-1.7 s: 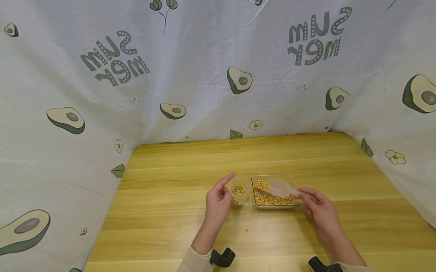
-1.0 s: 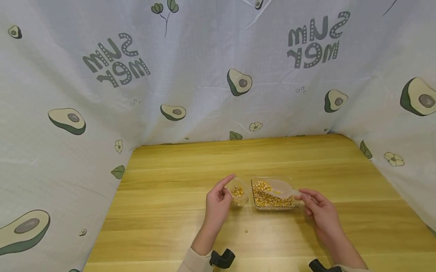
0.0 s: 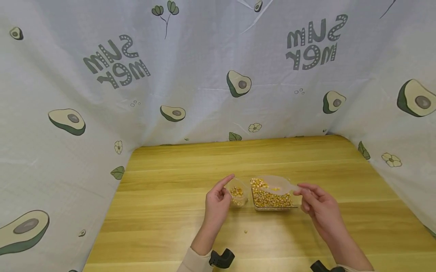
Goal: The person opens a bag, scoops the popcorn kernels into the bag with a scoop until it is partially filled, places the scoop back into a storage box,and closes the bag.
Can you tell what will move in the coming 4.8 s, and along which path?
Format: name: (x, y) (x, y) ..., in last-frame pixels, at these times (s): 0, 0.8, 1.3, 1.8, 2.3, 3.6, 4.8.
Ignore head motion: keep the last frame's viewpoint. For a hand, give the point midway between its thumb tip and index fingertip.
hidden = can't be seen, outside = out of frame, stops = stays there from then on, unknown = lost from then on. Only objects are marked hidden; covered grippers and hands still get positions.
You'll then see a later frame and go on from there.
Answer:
translucent plastic scoop: (276, 185) (266, 183) (263, 183) (261, 183) (261, 183) (276, 182) (284, 195)
right hand: (309, 189) (297, 184) (294, 183) (293, 182) (292, 183) (311, 183) (313, 192)

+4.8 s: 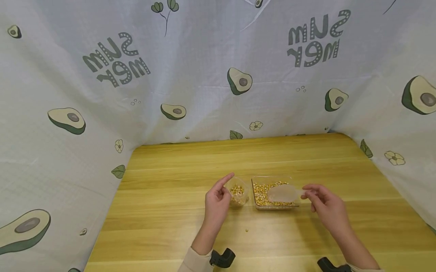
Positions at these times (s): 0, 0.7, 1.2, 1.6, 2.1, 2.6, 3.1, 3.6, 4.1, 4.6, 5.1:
translucent plastic scoop: (285, 193) (278, 194) (275, 191) (275, 191) (276, 192) (278, 190) (279, 190) (281, 189) (284, 187) (283, 184) (274, 183)
right hand: (314, 191) (304, 196) (299, 196) (300, 195) (301, 195) (303, 196) (306, 194) (311, 193) (315, 191) (314, 187) (307, 184)

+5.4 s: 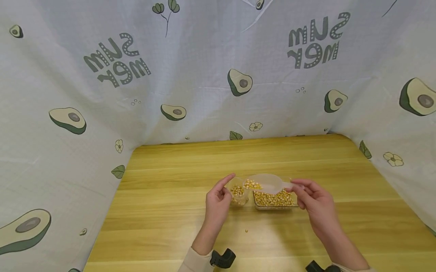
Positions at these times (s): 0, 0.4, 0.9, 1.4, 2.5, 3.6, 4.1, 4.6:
translucent plastic scoop: (269, 184) (265, 184) (262, 183) (262, 184) (279, 183) (284, 193) (288, 195) (288, 195)
right hand: (301, 184) (296, 183) (293, 180) (294, 180) (312, 184) (312, 192) (317, 187) (283, 181)

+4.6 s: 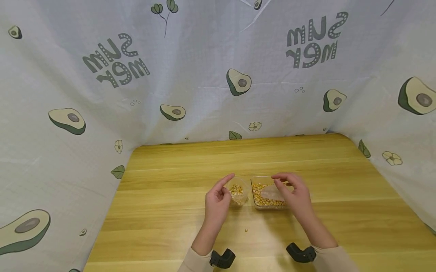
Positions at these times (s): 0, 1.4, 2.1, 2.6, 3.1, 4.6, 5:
right hand: (283, 181) (258, 188) (262, 185) (262, 182) (250, 186) (247, 189) (254, 190)

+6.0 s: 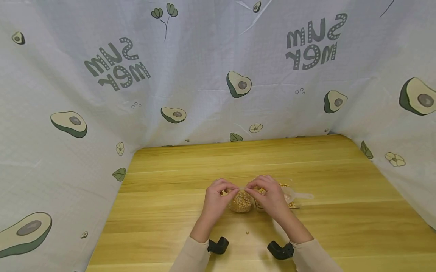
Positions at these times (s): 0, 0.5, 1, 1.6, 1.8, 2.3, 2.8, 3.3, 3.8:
right hand: (254, 192) (251, 191) (249, 191) (249, 192) (248, 191) (246, 192) (258, 190) (263, 191) (262, 190)

